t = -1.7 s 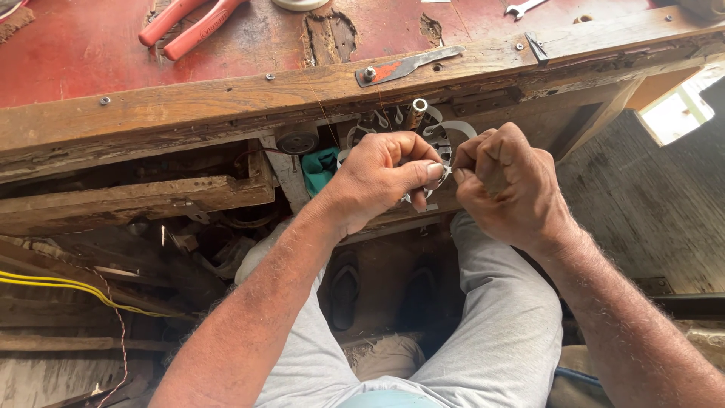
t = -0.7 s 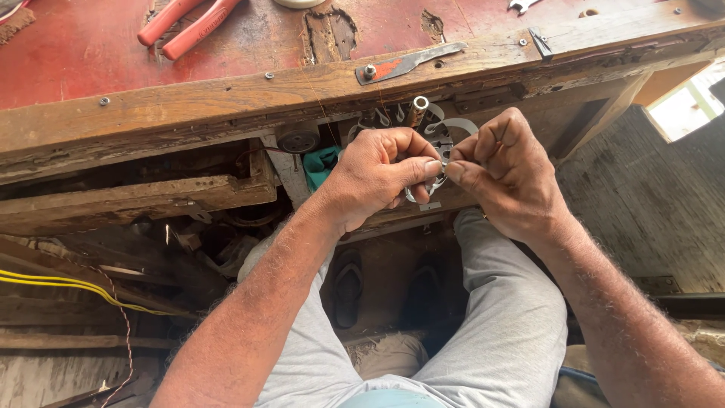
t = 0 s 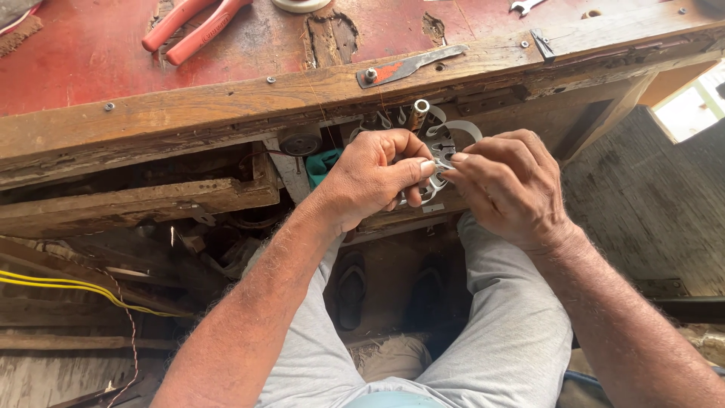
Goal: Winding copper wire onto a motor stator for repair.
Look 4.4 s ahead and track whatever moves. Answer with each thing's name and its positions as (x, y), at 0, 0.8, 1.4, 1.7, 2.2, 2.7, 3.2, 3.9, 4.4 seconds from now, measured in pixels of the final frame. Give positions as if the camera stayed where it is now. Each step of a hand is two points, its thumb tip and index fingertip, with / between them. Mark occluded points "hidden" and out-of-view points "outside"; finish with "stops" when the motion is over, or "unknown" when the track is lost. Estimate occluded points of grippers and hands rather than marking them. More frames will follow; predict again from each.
right hand: (449, 168)/(470, 161) (445, 173)/(452, 162) (451, 160)/(451, 168) (461, 152)/(466, 127) (454, 166)/(449, 166) (435, 186)/(438, 173) (448, 176)/(447, 155) (444, 176)/(446, 162) (455, 168)/(452, 143)

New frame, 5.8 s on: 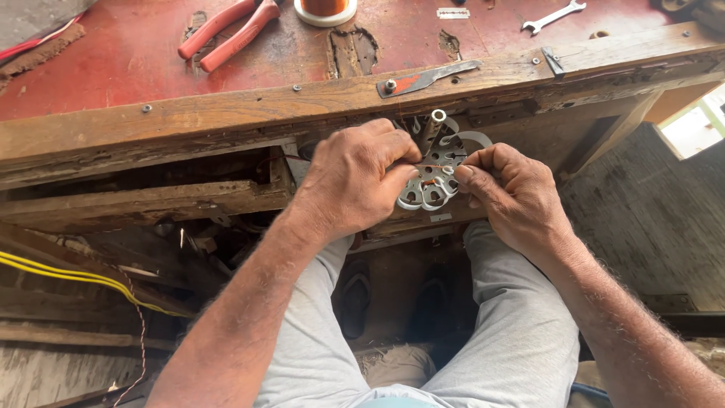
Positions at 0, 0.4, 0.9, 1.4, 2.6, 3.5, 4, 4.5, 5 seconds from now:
thin copper wire strand: (436, 165) (431, 163) (412, 146) (407, 151) (393, 165) (403, 178) (313, 179) (454, 219) (435, 235)
left hand: (418, 173)/(416, 161) (402, 155)/(387, 151) outside/(326, 2) outside outside outside outside (448, 243)/(438, 204) (427, 251)/(419, 245)
right hand: (460, 172)/(461, 174) (461, 172)/(455, 172) (460, 172)/(451, 171) (451, 174)/(448, 173) (448, 187)/(451, 186) (446, 199)/(448, 198) (454, 201)/(456, 196) (461, 215)/(465, 208) (460, 211)/(437, 224)

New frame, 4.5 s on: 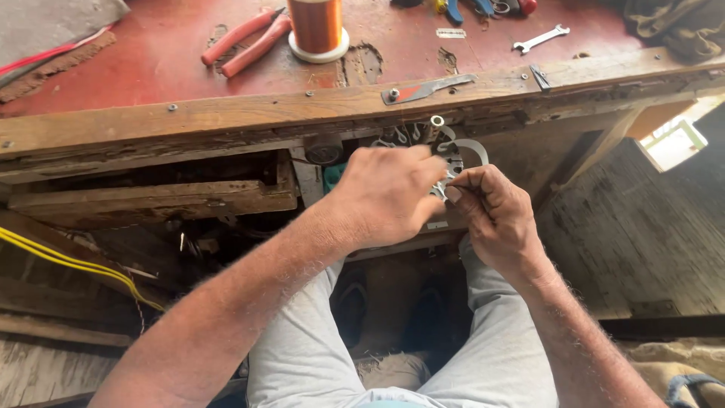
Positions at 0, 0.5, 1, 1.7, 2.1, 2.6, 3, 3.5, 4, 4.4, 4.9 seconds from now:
thin copper wire strand: (445, 195) (429, 211) (436, 204) (423, 212) (421, 218) (409, 228) (416, 233) (422, 227) (424, 216) (410, 216) (427, 161)
left hand: (440, 213)/(431, 180) (422, 222)/(414, 219) (423, 192)/(426, 191) (420, 200)/(409, 209) (415, 207)/(413, 211) (391, 226)/(391, 226) (366, 191)/(383, 194) (422, 203)/(424, 195) (417, 199)/(418, 192) (421, 204)/(425, 192) (413, 195)/(411, 187)
right hand: (452, 193)/(456, 187) (451, 190)/(430, 203) (453, 204)/(449, 209) (418, 213)/(415, 218) (434, 193)/(428, 197) (433, 193)/(428, 196) (431, 196)/(427, 199) (433, 193)/(434, 192) (447, 198)/(454, 193) (435, 206)/(446, 201) (450, 187)/(464, 183)

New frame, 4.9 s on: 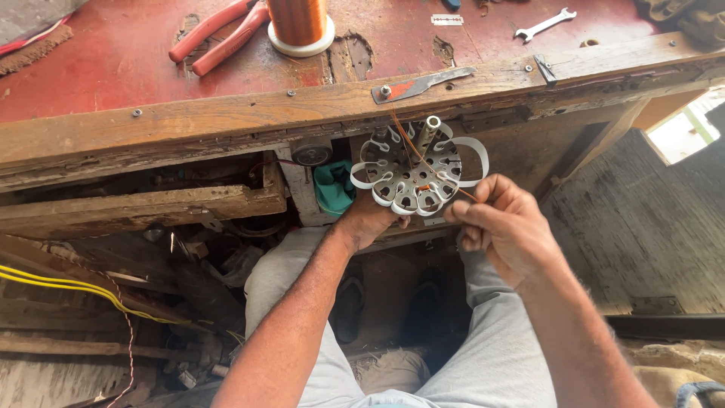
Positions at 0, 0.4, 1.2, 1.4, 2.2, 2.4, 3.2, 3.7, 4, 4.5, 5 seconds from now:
thin copper wire strand: (436, 172) (379, 213) (375, 168) (375, 165) (408, 170) (413, 161) (416, 228) (414, 208) (396, 180) (409, 177) (410, 223)
left hand: (419, 205)/(417, 196) (409, 209)/(410, 192) (404, 195)/(406, 188) (407, 195)/(410, 190) (414, 184)/(422, 175) (410, 182)/(418, 173) (411, 185)/(418, 175) (412, 184)/(417, 176) (412, 184)/(417, 175) (409, 174)/(426, 170) (408, 181)/(417, 170)
right hand: (461, 202)/(476, 197) (437, 202)/(452, 201) (438, 191)/(429, 188) (451, 194)/(433, 198) (467, 214)/(467, 226) (475, 194)/(463, 199) (429, 217)/(423, 223) (433, 210)/(429, 213) (439, 183)/(437, 182) (461, 209)/(453, 211) (422, 227)/(414, 215)

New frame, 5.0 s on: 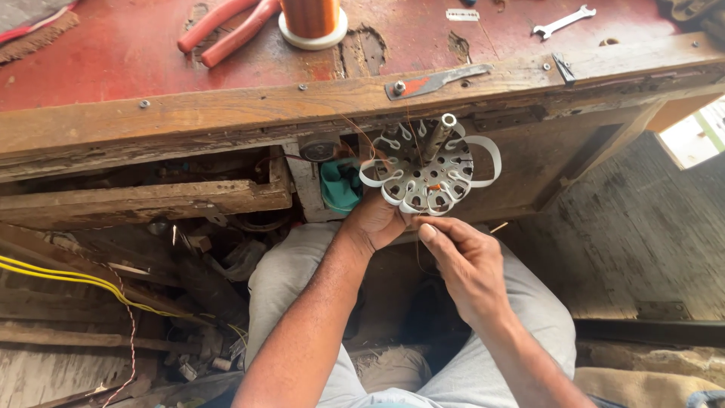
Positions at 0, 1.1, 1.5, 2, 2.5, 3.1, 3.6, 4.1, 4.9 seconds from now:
white spool of copper wire: (312, 17) (312, 17) (312, 17) hidden hidden (282, 349) hidden hidden (441, 295)
thin copper wire strand: (415, 224) (398, 169) (405, 175) (426, 193) (420, 203) (387, 210) (389, 249) (406, 296) (428, 165)
left hand: (413, 181)/(422, 170) (398, 212)/(404, 177) (400, 238)/(400, 233) unknown
right hand: (427, 229)/(418, 216) (444, 195)/(439, 203) (444, 201)/(444, 213) (441, 213)/(447, 229) (440, 210)/(446, 225) (435, 210)/(440, 226) (436, 203)/(441, 216) (443, 201)/(452, 218) (475, 257)/(476, 240)

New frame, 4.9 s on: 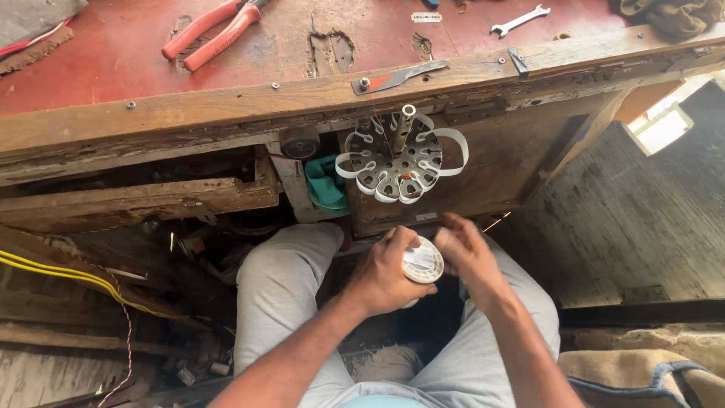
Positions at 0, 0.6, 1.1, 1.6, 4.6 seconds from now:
left hand: (436, 294)/(417, 244) (425, 294)/(417, 256) (418, 295)/(415, 254) (389, 272)/(398, 248) (259, 374)/(259, 364)
right hand: (446, 229)/(450, 217) (415, 282)/(427, 250) (406, 279)/(407, 255) (411, 252)/(416, 250) (372, 352)/(370, 351)

